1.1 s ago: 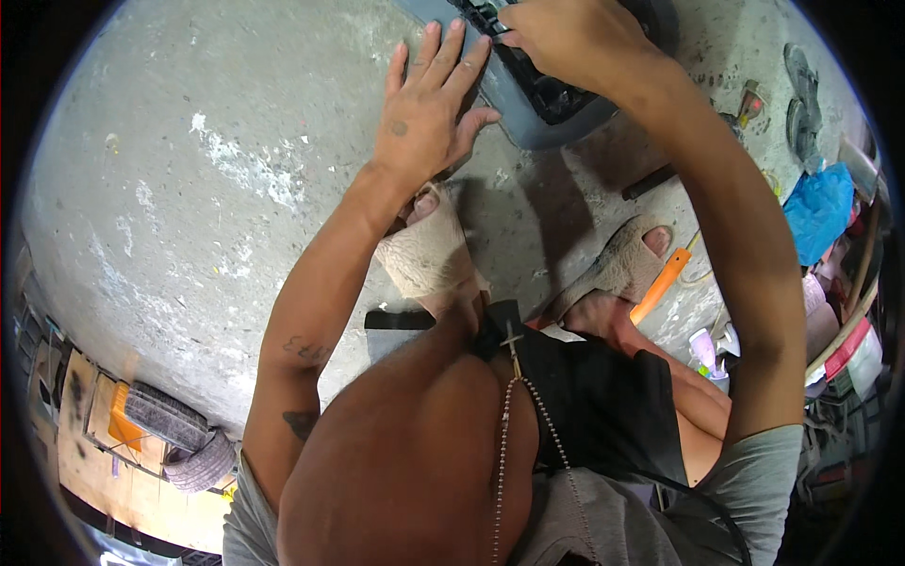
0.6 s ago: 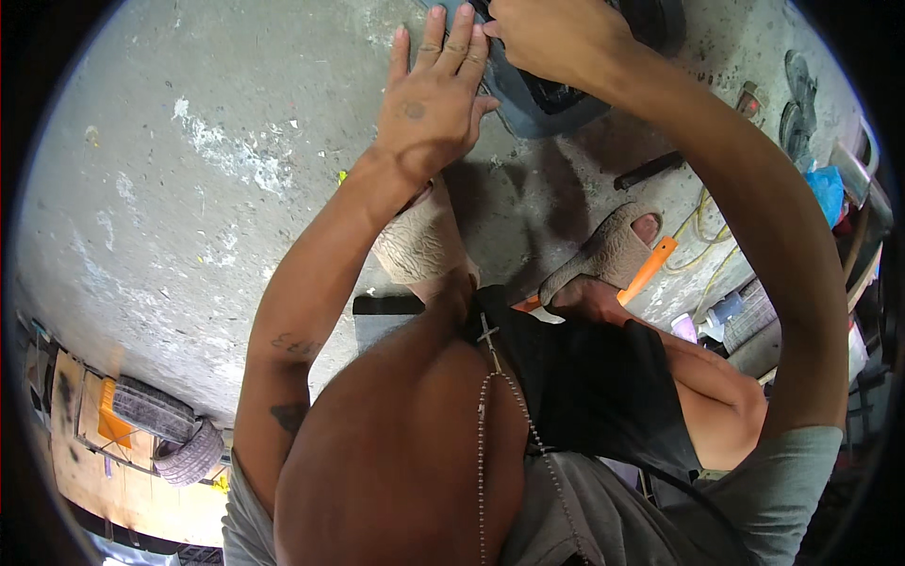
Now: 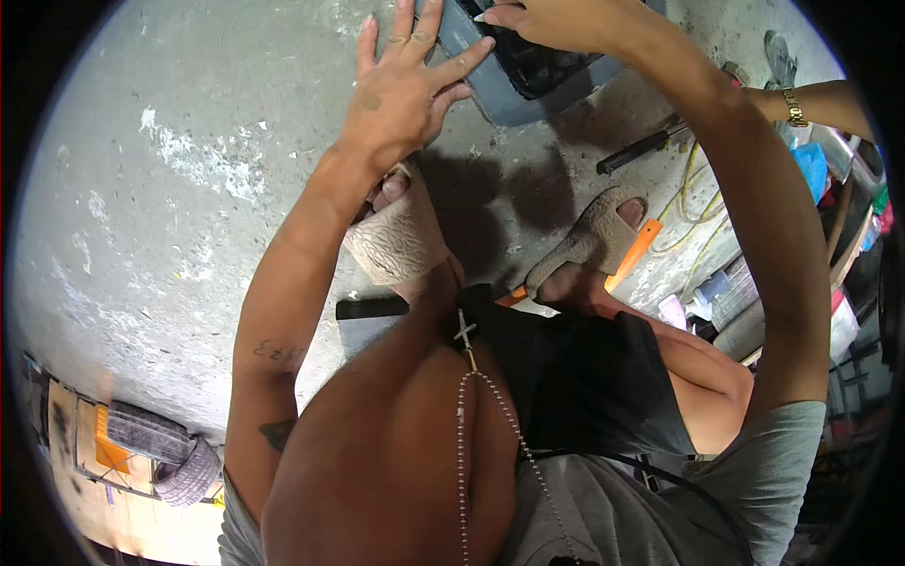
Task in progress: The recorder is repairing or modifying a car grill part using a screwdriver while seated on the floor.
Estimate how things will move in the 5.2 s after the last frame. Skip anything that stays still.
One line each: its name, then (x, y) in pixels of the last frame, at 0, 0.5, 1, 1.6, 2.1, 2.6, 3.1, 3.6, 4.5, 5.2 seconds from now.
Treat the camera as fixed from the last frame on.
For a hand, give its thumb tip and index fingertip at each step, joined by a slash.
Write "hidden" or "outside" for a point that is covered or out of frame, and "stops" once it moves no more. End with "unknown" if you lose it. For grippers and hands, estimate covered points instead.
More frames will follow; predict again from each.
screwdriver: hidden hidden hidden hidden hidden hidden hidden (501, 19) (469, 15) (478, 5)
left hand: (462, 92)/(489, 43) (455, 91)/(453, 17) (462, 91)/(458, 13) (455, 86)/(450, 10) (459, 85)/(449, 2) (456, 87)/(462, 12) (457, 88)/(454, 20) (454, 84)/(453, 14) (452, 81)/(454, 36) (450, 81)/(432, 40)
right hand: (497, 14)/(526, 15) (494, 28)/(512, 24) (504, 33)/(517, 31) (488, 24)/(497, 18) (489, 23)/(515, 19) (495, 27)/(510, 20) (501, 22)/(506, 16) (516, 23)/(526, 17) (498, 15)/(512, 10) (490, 12)/(521, 14)

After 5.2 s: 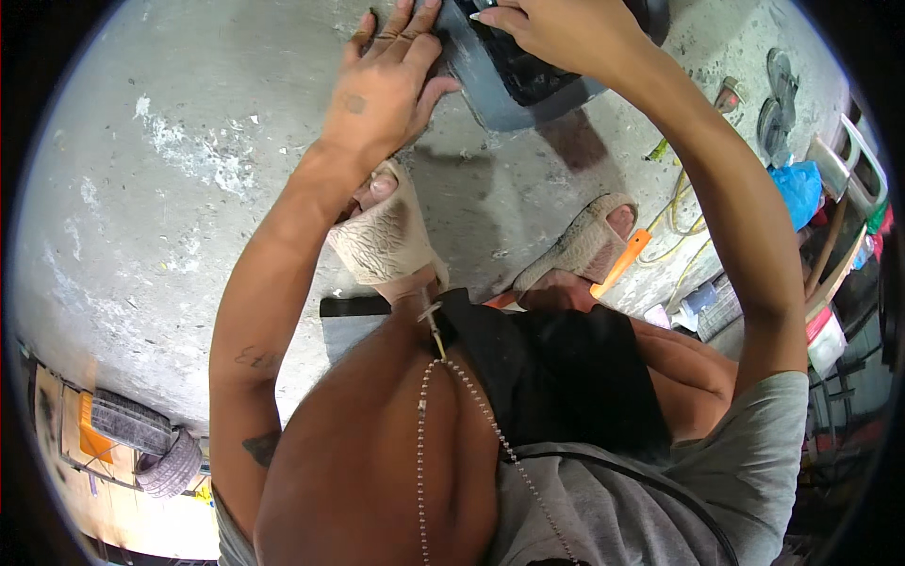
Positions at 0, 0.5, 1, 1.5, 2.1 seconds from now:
left hand: (450, 80)/(434, 37) (449, 79)/(440, 31) (452, 81)/(443, 35) (454, 79)/(457, 19) (454, 75)/(460, 13)
right hand: (495, 13)/(527, 17) (493, 17)/(522, 23) (496, 14)/(526, 20) (498, 31)/(509, 33) (490, 11)/(511, 18)

